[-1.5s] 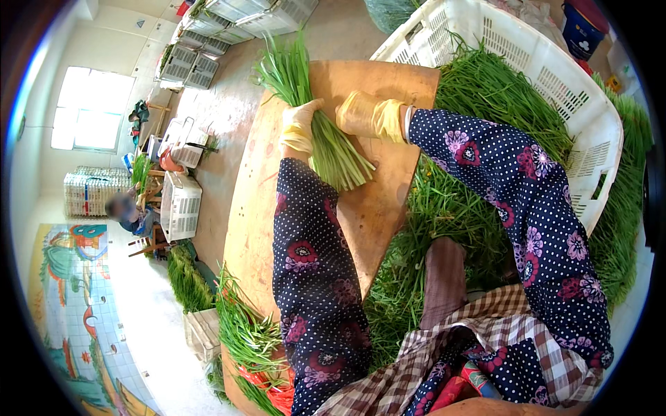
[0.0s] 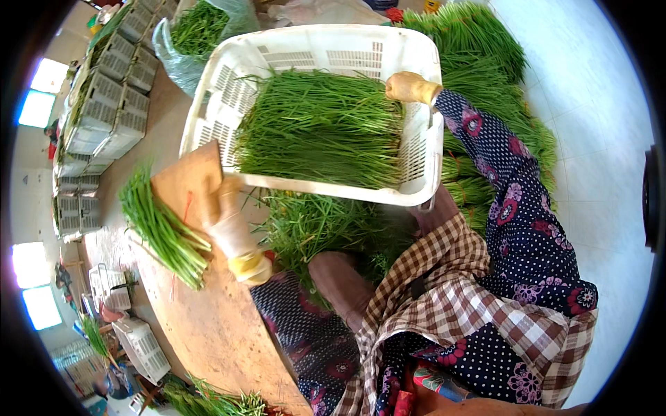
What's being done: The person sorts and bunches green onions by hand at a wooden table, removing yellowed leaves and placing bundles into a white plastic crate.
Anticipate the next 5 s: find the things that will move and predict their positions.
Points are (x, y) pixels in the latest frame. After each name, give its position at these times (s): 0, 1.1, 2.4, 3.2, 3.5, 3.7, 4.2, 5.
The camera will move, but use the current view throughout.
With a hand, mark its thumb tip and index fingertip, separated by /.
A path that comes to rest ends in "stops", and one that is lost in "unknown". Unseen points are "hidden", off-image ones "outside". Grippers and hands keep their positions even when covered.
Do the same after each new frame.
large leafy bunch of green onions: hidden (327, 174) (345, 149) (321, 160) (287, 185) (241, 244) (255, 338) (258, 324)
left hand: (229, 184)/(211, 173) (323, 167)/(318, 152) (305, 163)/(303, 150) (334, 180)/(337, 158) (321, 207)/(301, 177) (283, 268)/(249, 235) (273, 336)/(264, 324) (276, 325)/(272, 309)
right hand: (386, 94)/(391, 92) (373, 182)/(378, 171) (374, 160)/(379, 164) (376, 193)/(377, 196) (366, 235)/(355, 218) (333, 280)/(313, 254) (303, 334)/(308, 327) (288, 338)/(271, 318)

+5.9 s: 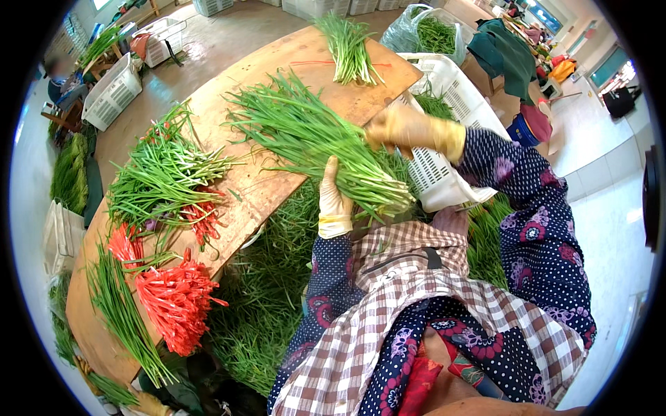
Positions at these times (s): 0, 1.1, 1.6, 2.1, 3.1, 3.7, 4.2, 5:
large leafy bunch of green onions: (321, 144) (327, 143) (273, 14) (304, 30) (219, 46) (200, 295) (250, 327) (272, 293)
left hand: (335, 159)/(340, 149) (339, 157)/(334, 149) (299, 18)/(285, 9) (313, 3)/outside outside unknown
right hand: (368, 140)/(380, 148) (345, 166)/(330, 155) (287, 44)/(281, 10) (286, 27)/outside (325, 65)/(319, 12) (327, 235)/(313, 224) (357, 213)/(325, 175) (338, 236)/(326, 225)

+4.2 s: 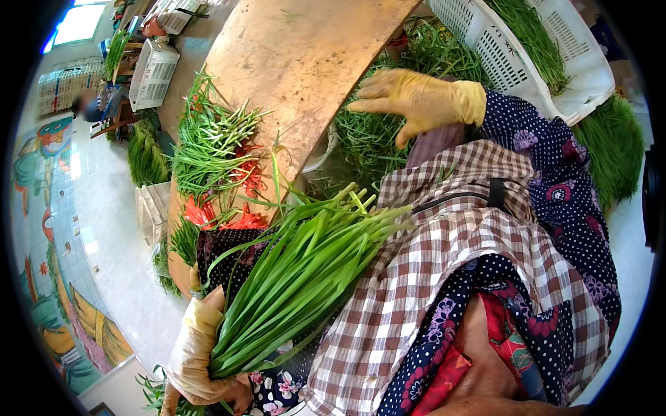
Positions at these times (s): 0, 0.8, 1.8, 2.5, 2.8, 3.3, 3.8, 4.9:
large leafy bunch of green onions: (283, 286) (299, 255) (283, 192) (309, 96) (306, 104) (300, 96) (301, 90) (301, 88)
handful of loose onion leaves: hidden hidden (341, 124) (430, 111) (462, 91) (362, 83) hidden (382, 71)
left hand: (218, 394)/outside (200, 347)/(162, 371) (156, 226)/(140, 218) (217, 70)/(223, 68) (212, 68)/(218, 65) (213, 46)/(221, 48) (218, 40)/(221, 41) (222, 30)/(231, 31)
right hand: (402, 142)/(353, 108) (376, 178)/(366, 162) (361, 110)/(340, 116) (441, 75)/(417, 80) (492, 36)/(460, 31) (363, 95)/(357, 79) (349, 121)/(348, 106) (371, 84)/(364, 93)

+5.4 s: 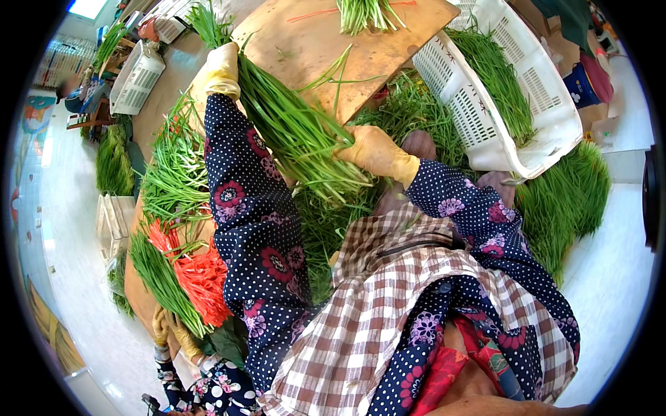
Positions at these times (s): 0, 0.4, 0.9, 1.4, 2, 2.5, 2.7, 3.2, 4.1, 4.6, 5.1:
large leafy bunch of green onions: (284, 119) (290, 123) (296, 121) (285, 115) (290, 121) (286, 114) (276, 120) (286, 114) (293, 107) (286, 117) (270, 123)
handful of loose onion leaves: (341, 140) (397, 112) (435, 118) (347, 164) (394, 155) hidden hidden hidden hidden hidden hidden
left hand: (235, 49)/(237, 52) (227, 59)/(230, 65) (230, 64)/(230, 70) (220, 70)/(221, 73) (214, 103)/(217, 105) (213, 104)/(210, 98) (206, 95)/(211, 93) (212, 85)/(220, 84) (212, 86)/(217, 86) (211, 84)/(218, 83) (195, 83)/(201, 83)
right hand: (337, 154)/(342, 137) (375, 132)/(377, 134) (430, 141)/(425, 143) (361, 156)/(360, 156) (403, 145)/(393, 144) (426, 113)/(423, 98) (372, 114)/(361, 98) (372, 108)/(374, 114) (396, 112)/(392, 95) (427, 144)/(430, 139) (357, 49)/(341, 33)

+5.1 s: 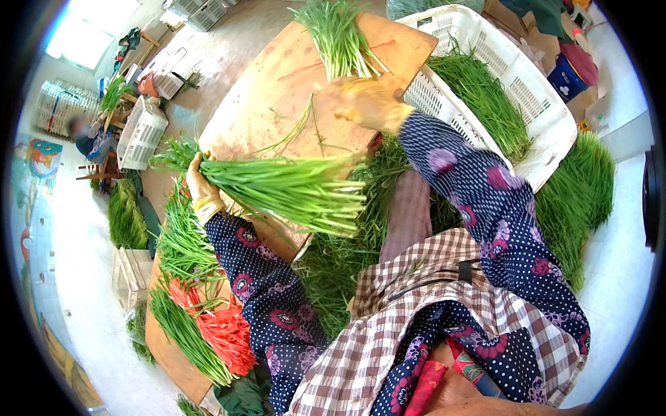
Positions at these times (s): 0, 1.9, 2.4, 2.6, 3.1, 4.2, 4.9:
large leafy bunch of green onions: (271, 185) (270, 187) (269, 177) (268, 175) (272, 174) (281, 177) (281, 174)
left hand: (196, 154)/(202, 153) (184, 149)/(189, 142) (193, 140)/(199, 133) (194, 140)/(200, 133) (199, 140)/(204, 133) (200, 146)/(208, 145) (205, 143)/(212, 141)
right hand: (337, 109)/(321, 95) (342, 189)/(345, 184) (319, 210)/(327, 207) (322, 208)/(329, 208) (334, 200)/(341, 202) (366, 175)/(372, 177) (365, 164)/(369, 160)

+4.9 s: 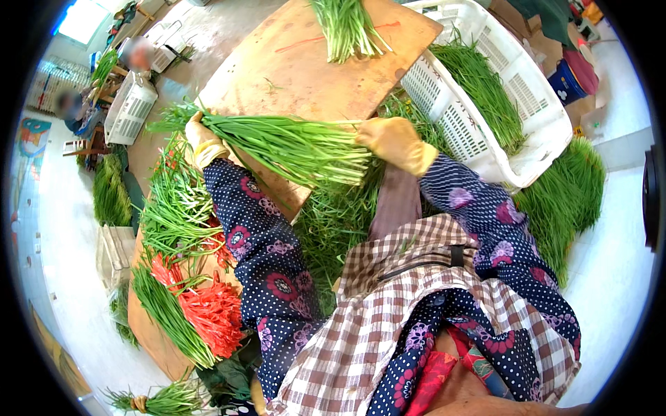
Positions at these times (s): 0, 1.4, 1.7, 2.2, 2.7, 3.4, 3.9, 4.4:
few thin green onion stalks: hidden (352, 108) (318, 173) (249, 178) (275, 201) (301, 184) (299, 202) (275, 192)
left hand: (202, 107)/(208, 106) (230, 123)/(223, 120) (327, 172)/(350, 168) (227, 182)/(239, 158) (273, 208)/(282, 192) (323, 186)/(330, 183) (324, 199)/(330, 195) (291, 200)/(302, 186)
right hand: (367, 136)/(371, 134) (397, 129)/(395, 133) (369, 213)/(372, 203) (367, 143)/(353, 122) (332, 183)/(332, 174) (350, 125)/(352, 110) (343, 127)/(347, 113) (342, 119)/(346, 112)

